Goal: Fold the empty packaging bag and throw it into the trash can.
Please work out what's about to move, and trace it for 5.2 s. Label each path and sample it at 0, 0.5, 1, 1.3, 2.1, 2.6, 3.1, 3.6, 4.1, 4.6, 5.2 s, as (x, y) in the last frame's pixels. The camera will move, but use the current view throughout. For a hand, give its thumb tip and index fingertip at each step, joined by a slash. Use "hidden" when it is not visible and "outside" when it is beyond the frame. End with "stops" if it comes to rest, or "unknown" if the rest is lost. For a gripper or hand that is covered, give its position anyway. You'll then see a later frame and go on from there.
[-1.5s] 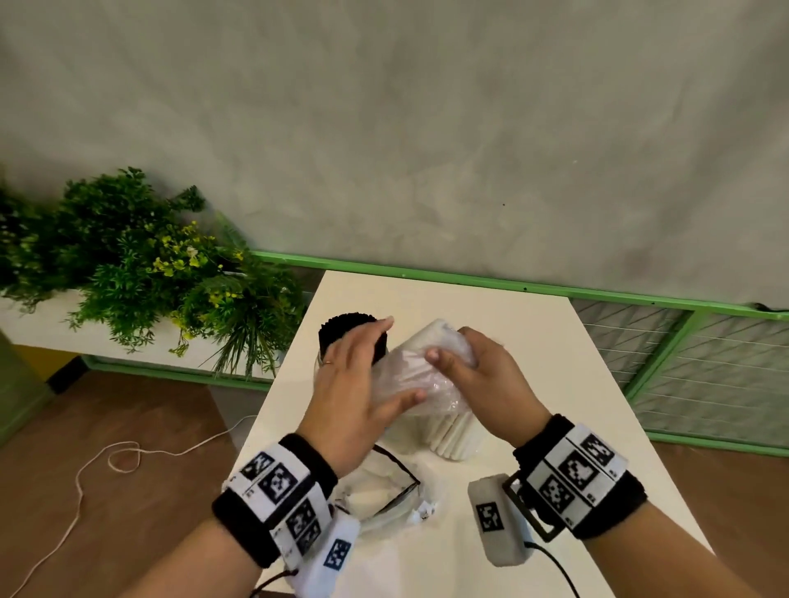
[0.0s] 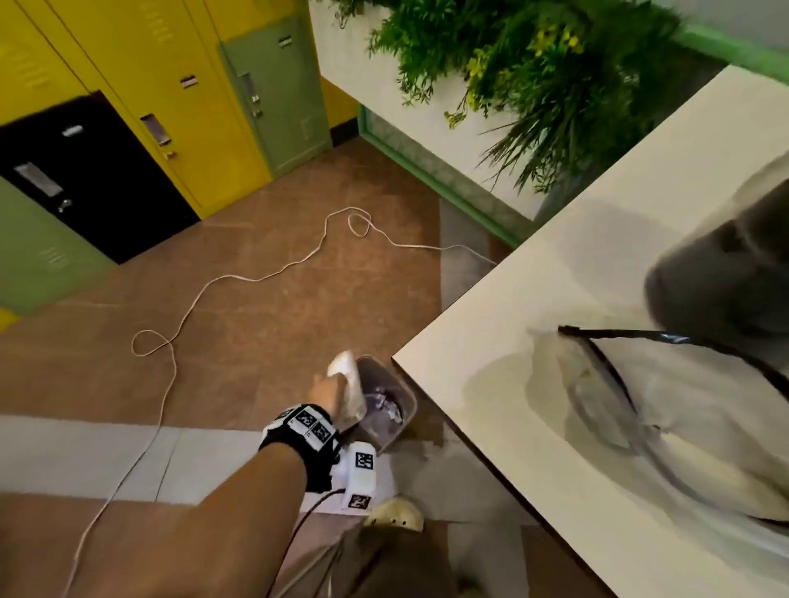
frosted bag with black zipper: (684, 438) (684, 438) (684, 438) (690, 380) (763, 487) outside (682, 469) (708, 481) (712, 506) (685, 461) (680, 491)

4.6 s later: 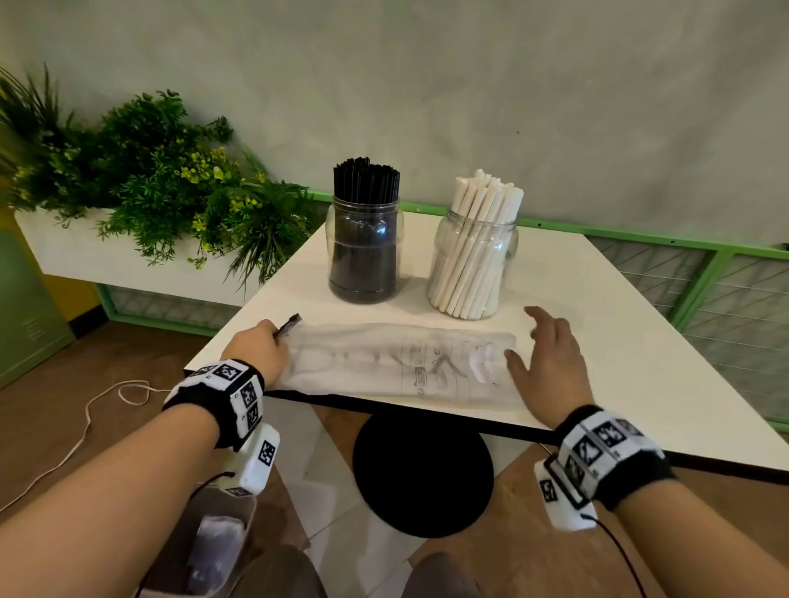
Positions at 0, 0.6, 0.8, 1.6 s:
frosted bag with black zipper: (397, 363) (390, 369) (408, 342) (389, 379)
left hand: (278, 339)/(272, 336) (364, 373)/(348, 349) (404, 341)/(386, 325) (371, 343)/(353, 309)
right hand: (506, 353)/(525, 313) (436, 373)/(424, 355) (424, 331)/(413, 330) (413, 399)/(393, 350)

